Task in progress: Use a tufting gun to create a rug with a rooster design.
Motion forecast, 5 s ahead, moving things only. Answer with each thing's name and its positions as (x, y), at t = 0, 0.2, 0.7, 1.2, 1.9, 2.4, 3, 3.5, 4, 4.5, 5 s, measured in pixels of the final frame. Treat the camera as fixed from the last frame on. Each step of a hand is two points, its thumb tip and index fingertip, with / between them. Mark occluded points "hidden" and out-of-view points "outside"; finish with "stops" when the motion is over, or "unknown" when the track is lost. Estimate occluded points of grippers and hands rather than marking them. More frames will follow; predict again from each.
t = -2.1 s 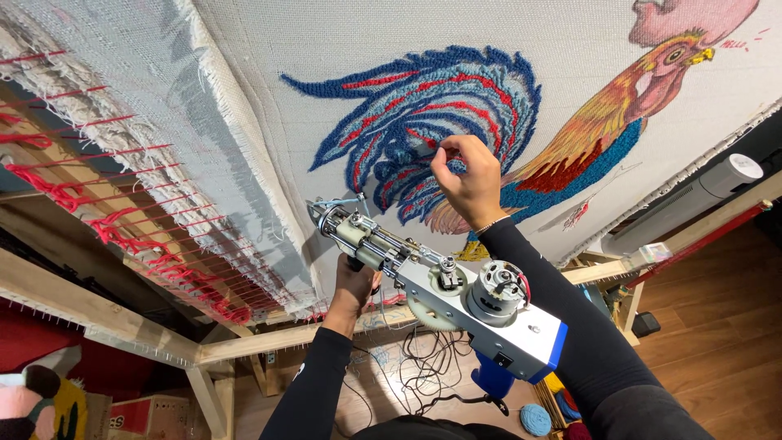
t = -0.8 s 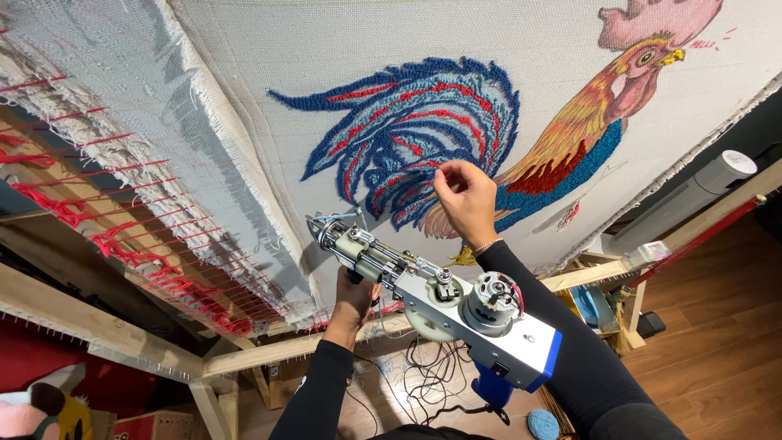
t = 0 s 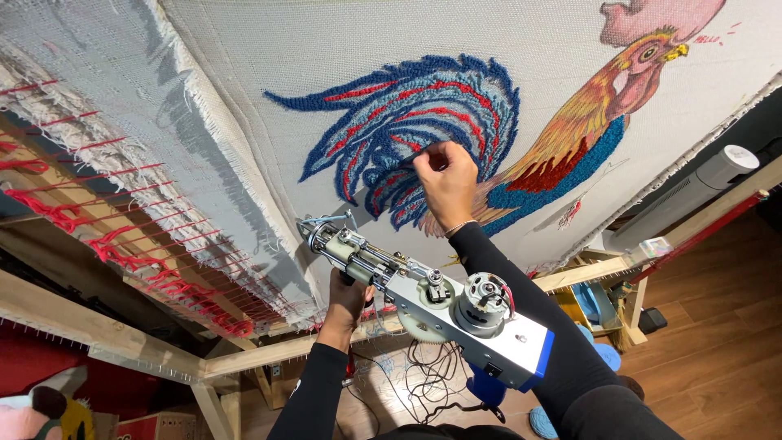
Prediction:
right hand: (422, 154)/(428, 153) (422, 154)/(430, 155) (427, 160)/(433, 159) (434, 173)/(438, 168) (429, 172)/(438, 152) (428, 172)/(436, 154) (427, 172)/(434, 155) (428, 164)/(433, 151) (423, 151)/(430, 150) (428, 153)/(438, 157) (434, 168)/(440, 168)

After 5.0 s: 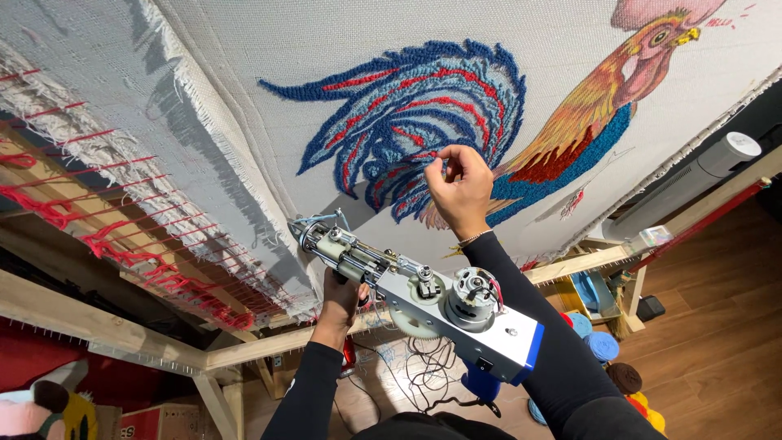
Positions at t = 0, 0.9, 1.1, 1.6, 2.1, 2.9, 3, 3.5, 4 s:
right hand: (435, 158)/(441, 158) (425, 143)/(433, 145) (425, 147)/(433, 148) (421, 144)/(429, 144) (420, 135)/(426, 136) (432, 158)/(440, 159) (430, 160)/(438, 159) (424, 145)/(432, 145) (427, 149)/(432, 149)

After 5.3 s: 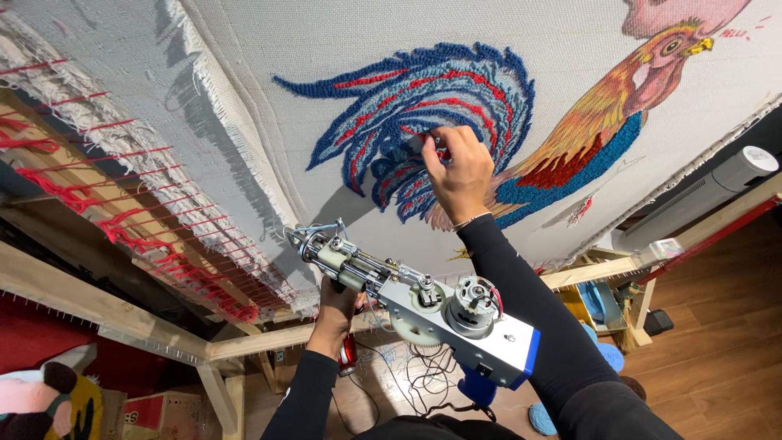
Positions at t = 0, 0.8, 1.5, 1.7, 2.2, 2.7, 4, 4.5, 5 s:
silver and blue tufting gun: (413, 304) (469, 278) (573, 253) (581, 251) (578, 245) (571, 236) (507, 228) (500, 231) (493, 232)
left hand: (359, 275)/(357, 279) (392, 257)/(389, 269) (481, 235)/(474, 242) (486, 234)/(475, 245) (489, 227)/(482, 235) (484, 223)/(479, 232) (448, 185)/(455, 186) (458, 191)/(462, 197) (451, 193)/(459, 199)
right hand: (429, 137)/(435, 135) (574, 329)/(542, 301) (608, 321)/(582, 306) (611, 318)/(586, 303) (606, 309)/(583, 301) (599, 301)/(582, 296) (552, 305)/(556, 272) (579, 286)/(567, 259) (567, 284)/(559, 258)

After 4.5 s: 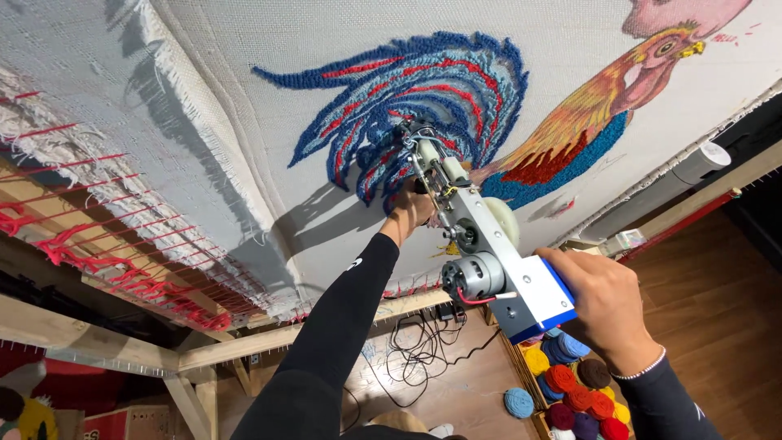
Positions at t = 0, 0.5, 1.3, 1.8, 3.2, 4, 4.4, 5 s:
silver and blue tufting gun: (477, 224) (470, 224) (473, 210) (566, 233) (576, 236) (561, 234) (560, 232) (554, 225)
left hand: (434, 183)/(438, 190) (427, 186)/(435, 192) (428, 184)/(426, 192) (472, 216)/(479, 219) (421, 150)/(425, 154) (477, 220)/(469, 225) (474, 215)/(474, 217) (473, 216)/(465, 220)
right hand: (555, 278)/(544, 251) (544, 277)/(536, 251) (516, 293)/(519, 254) (581, 301)/(586, 299) (595, 309)/(590, 291) (577, 302)/(576, 290) (578, 297)/(580, 292) (573, 288)/(570, 284)

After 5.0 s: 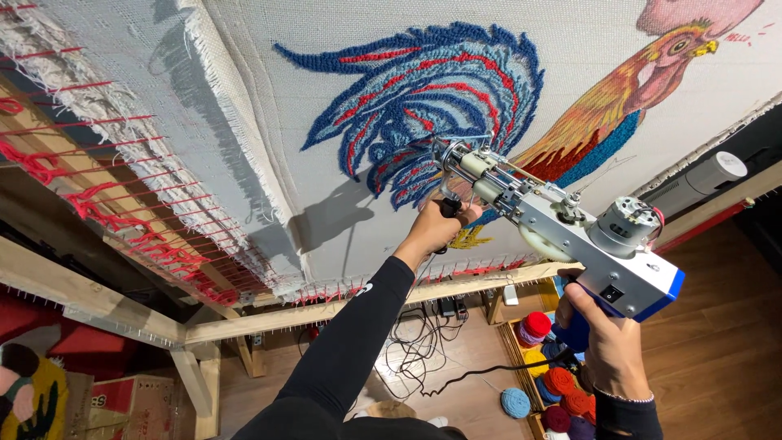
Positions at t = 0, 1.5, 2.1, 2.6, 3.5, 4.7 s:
silver and blue tufting gun: (557, 225) (478, 215) (534, 230) (586, 231) (552, 220) (487, 211)
left hand: (477, 212)/(469, 216) (444, 183)/(443, 177) (471, 207)/(468, 211) (495, 213)/(499, 209) (473, 215)/(471, 219) (456, 177)/(455, 179)
right hand: (571, 288)/(568, 284) (557, 266)/(544, 234) (574, 306)/(578, 264) (599, 303)/(604, 288) (563, 289)/(567, 266) (524, 287)/(534, 248)

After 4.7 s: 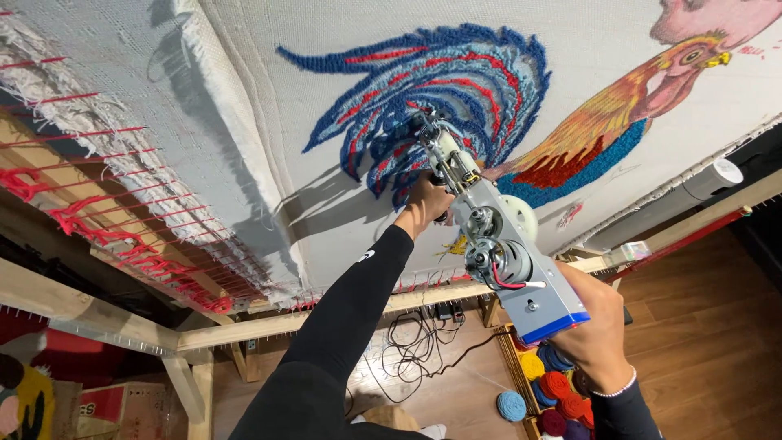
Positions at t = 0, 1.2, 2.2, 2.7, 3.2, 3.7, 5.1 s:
silver and blue tufting gun: (491, 220) (481, 211) (611, 245) (603, 248) (592, 245) (574, 243) (560, 229)
left hand: (459, 182)/(457, 185) (441, 176)/(436, 182) (500, 207)/(499, 200) (431, 134)/(429, 140) (443, 190)/(440, 176) (486, 211)/(484, 209) (474, 212)/(473, 214)
right hand: (532, 302)/(544, 262) (515, 294)/(522, 257) (618, 324)/(615, 301) (612, 321)/(602, 302) (601, 316)/(593, 300) (587, 312)/(579, 295) (571, 298)/(565, 288)

